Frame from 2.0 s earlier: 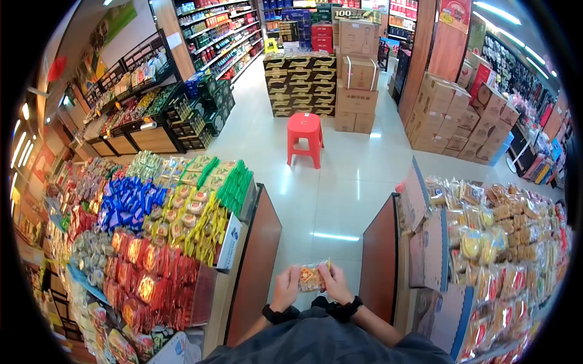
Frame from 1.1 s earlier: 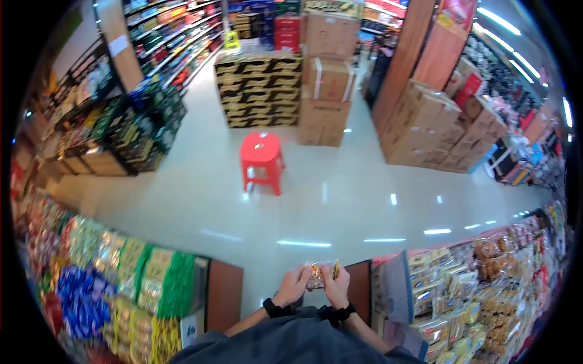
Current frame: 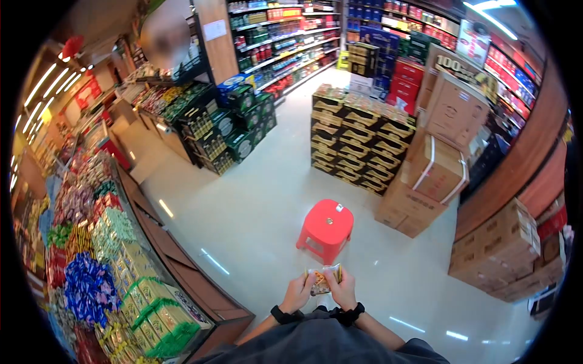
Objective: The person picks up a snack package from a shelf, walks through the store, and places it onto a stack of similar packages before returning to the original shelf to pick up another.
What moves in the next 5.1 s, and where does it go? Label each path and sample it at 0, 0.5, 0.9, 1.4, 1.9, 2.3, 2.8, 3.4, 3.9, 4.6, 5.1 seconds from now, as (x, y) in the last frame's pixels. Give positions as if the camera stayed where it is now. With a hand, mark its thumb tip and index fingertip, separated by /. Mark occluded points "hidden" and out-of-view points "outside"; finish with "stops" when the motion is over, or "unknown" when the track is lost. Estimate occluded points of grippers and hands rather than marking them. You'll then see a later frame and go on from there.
clear-wrapped waffle snack pack: (322, 280) (289, 247) (262, 205) (242, 185) (229, 153) (242, 131) (278, 121) (335, 105) (334, 103) (339, 92) (339, 93)
left hand: (313, 273)/(315, 277) (278, 243)/(280, 245) (248, 198)/(252, 200) (229, 176)/(236, 180) (225, 146)/(229, 151) (236, 122)/(242, 129) (275, 109)/(279, 116) (329, 96)/(331, 101) (329, 95)/(329, 99) (334, 85)/(333, 87) (336, 84)/(336, 87)
right hand: (326, 270)/(328, 270) (286, 232)/(289, 236) (257, 191)/(260, 196) (237, 170)/(240, 176) (229, 138)/(233, 144) (245, 117)/(246, 124) (283, 110)/(283, 116) (335, 99)/(339, 102) (337, 98)/(339, 100) (345, 89)/(346, 92) (345, 91)/(348, 95)

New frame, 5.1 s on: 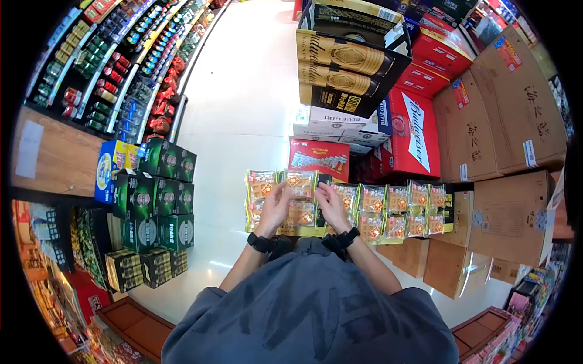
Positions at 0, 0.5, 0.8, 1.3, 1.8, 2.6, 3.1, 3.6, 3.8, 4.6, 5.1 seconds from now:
left hand: (289, 187)/(287, 182) (282, 194)/(286, 184) (294, 209)/(301, 198) (334, 281)/(344, 269) (316, 358)/(328, 351) outside outside outside outside outside outside
right hand: (315, 191)/(321, 182) (322, 213)/(330, 205) (324, 236)/(337, 227) (341, 309)/(362, 307) outside outside outside outside outside outside outside

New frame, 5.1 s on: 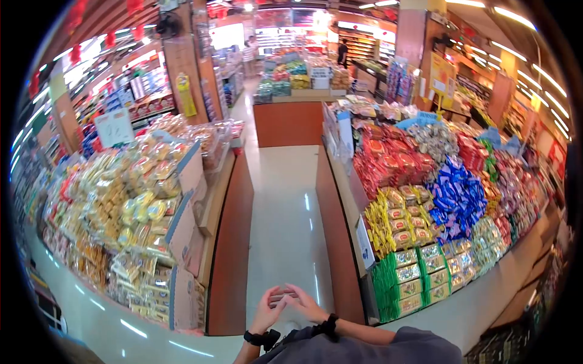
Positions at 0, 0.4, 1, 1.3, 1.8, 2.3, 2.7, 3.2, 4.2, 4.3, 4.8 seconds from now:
left hand: (287, 299)/(280, 285) (274, 290)/(271, 284) (278, 250)/(277, 246) (271, 214)/(271, 213) (270, 190)/(270, 190) (268, 152)/(268, 153) (269, 147)/(269, 148) (279, 127)/(279, 128) (287, 106)/(288, 106) (286, 105)/(287, 106) (290, 102)/(292, 102)
right hand: (288, 296)/(287, 282) (274, 285)/(276, 272) (278, 247)/(280, 240) (272, 209)/(269, 207) (270, 184)/(268, 188) (267, 149)/(268, 152) (268, 144)/(268, 147) (278, 123)/(278, 126) (287, 105)/(288, 108) (286, 104)/(287, 107) (291, 100)/(292, 103)

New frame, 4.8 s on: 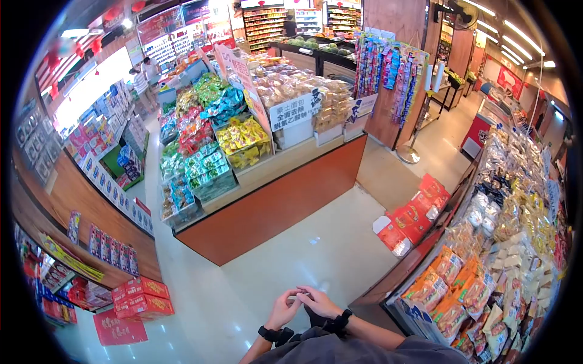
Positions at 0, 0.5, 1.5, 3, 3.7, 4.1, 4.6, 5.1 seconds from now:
left hand: (300, 297)/(300, 289) (310, 226)/(310, 221) (392, 175)/(394, 174) (424, 190)/(424, 193) (456, 207)/(455, 210) (470, 219)/(469, 222) (473, 230)/(468, 232) (472, 221)/(470, 222)
right hand: (300, 293)/(298, 285) (311, 220)/(308, 213) (395, 169)/(398, 171) (427, 186)/(426, 192) (466, 213)/(459, 212) (470, 226)/(471, 233) (472, 223)/(470, 238) (469, 232)/(464, 237)

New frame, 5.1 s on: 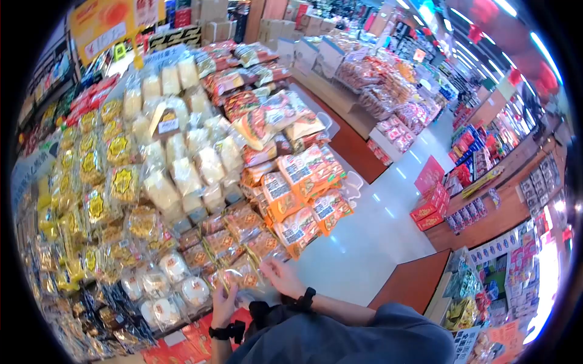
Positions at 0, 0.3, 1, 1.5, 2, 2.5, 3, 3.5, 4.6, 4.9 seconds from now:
clear-wrapped waffle snack pack: (240, 277) (267, 275) (373, 258) (405, 243) (420, 217) (412, 197) (389, 154) (356, 133) (281, 96) (265, 83)
left hand: (236, 283)/(237, 283) (271, 277)/(271, 281) (389, 244)/(389, 250) (419, 226)/(418, 237) (430, 200)/(426, 211) (419, 177)/(417, 185) (392, 138)/(392, 146) (358, 118)/(357, 127) (277, 82)/(279, 89) (263, 69)/(265, 77)
right hand: (263, 264)/(263, 262) (285, 269)/(285, 275) (402, 249)/(388, 255) (429, 238)/(419, 241) (441, 210)/(431, 213) (426, 185)/(420, 190) (403, 142)/(397, 146) (369, 119)/(364, 124) (289, 75)/(290, 83) (271, 64)/(274, 72)

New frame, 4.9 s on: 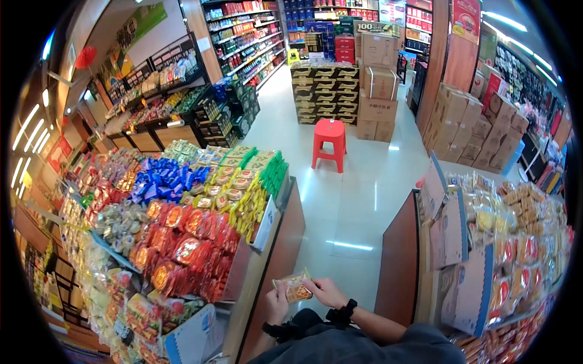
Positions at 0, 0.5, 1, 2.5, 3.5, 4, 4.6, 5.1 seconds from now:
clear-wrapped waffle snack pack: (294, 288) (336, 202) (332, 159) (286, 99) (268, 84) (278, 77) (295, 69) (301, 65)
left hand: (280, 280)/(289, 286) (321, 190)/(328, 199) (322, 151)/(325, 163) (279, 97)/(282, 105) (264, 83)/(267, 87) (274, 76)/(277, 80) (291, 68)/(292, 70) (297, 65)/(297, 67)
right hand: (305, 278)/(310, 288) (340, 194)/(342, 206) (336, 150)/(336, 161) (288, 95)/(290, 101) (271, 80)/(272, 85) (281, 74)/(281, 78) (297, 68)/(298, 70) (303, 64)/(306, 66)

